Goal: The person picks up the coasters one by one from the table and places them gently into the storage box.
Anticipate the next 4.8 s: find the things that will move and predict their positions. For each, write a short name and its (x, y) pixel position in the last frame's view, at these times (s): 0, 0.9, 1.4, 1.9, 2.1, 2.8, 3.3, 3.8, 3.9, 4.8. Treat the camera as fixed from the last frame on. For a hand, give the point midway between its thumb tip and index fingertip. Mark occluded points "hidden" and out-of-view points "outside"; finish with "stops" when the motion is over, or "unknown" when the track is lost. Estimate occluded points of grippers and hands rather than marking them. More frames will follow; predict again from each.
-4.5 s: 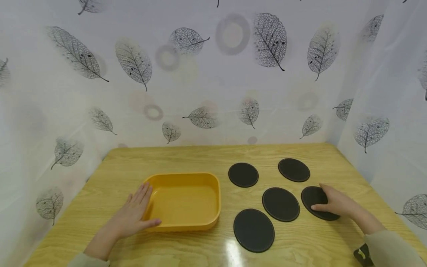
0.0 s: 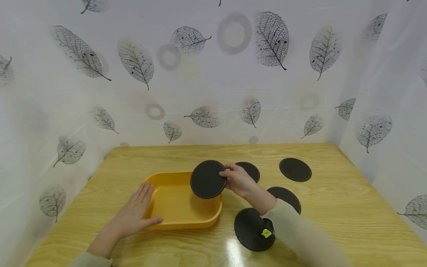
round black coaster: (209, 179) (186, 189) (192, 202) stops
right hand: (219, 170) (193, 177) (201, 172) (213, 169) (220, 168) (253, 173) (272, 179) (274, 187) (276, 190) (278, 197)

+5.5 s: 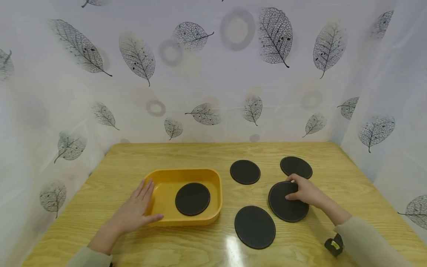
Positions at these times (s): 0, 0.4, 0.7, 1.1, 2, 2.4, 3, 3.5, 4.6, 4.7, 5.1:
round black coaster: (288, 202) (291, 202) (290, 196) (275, 184) (217, 183) (200, 187) (190, 193) (196, 198) stops
right hand: (285, 191) (291, 190) (291, 184) (281, 174) (223, 171) (205, 174) (195, 175) (206, 171) (247, 184) (248, 188) (248, 205)

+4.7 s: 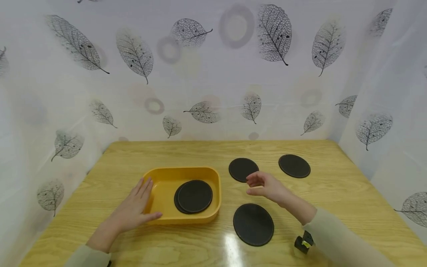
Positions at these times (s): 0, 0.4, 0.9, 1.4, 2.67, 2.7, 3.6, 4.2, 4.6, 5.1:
round black coaster: (254, 225) (254, 225) (254, 225) (254, 225) (257, 213) (258, 212) (236, 182) (203, 181) (196, 181) (193, 188)
right hand: (247, 186) (246, 203) (247, 213) (247, 214) (253, 198) (254, 197) (241, 171) (210, 168) (201, 168) (197, 172)

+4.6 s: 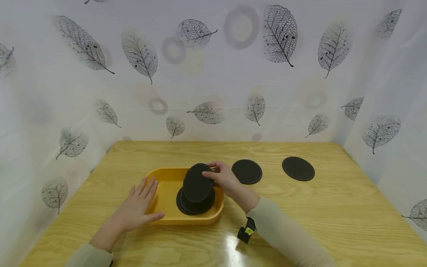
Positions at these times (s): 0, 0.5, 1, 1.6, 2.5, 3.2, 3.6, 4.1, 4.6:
round black coaster: (198, 182) (196, 189) (200, 198) stops
right hand: (204, 169) (200, 173) (208, 170) (231, 167) (269, 168) (285, 161) (293, 158) (294, 160) (296, 164)

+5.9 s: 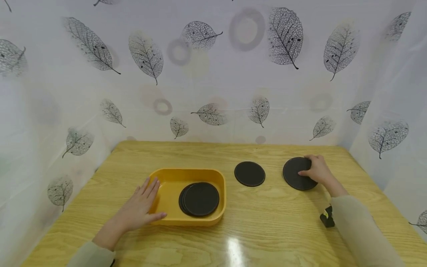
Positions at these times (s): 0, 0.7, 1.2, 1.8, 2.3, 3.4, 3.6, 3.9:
round black coaster: (300, 174) (302, 176) (300, 173) (286, 172) (261, 171) (203, 184) (200, 189) (200, 191)
right hand: (302, 165) (305, 166) (307, 164) (297, 164) (272, 163) (210, 172) (206, 174) (213, 170)

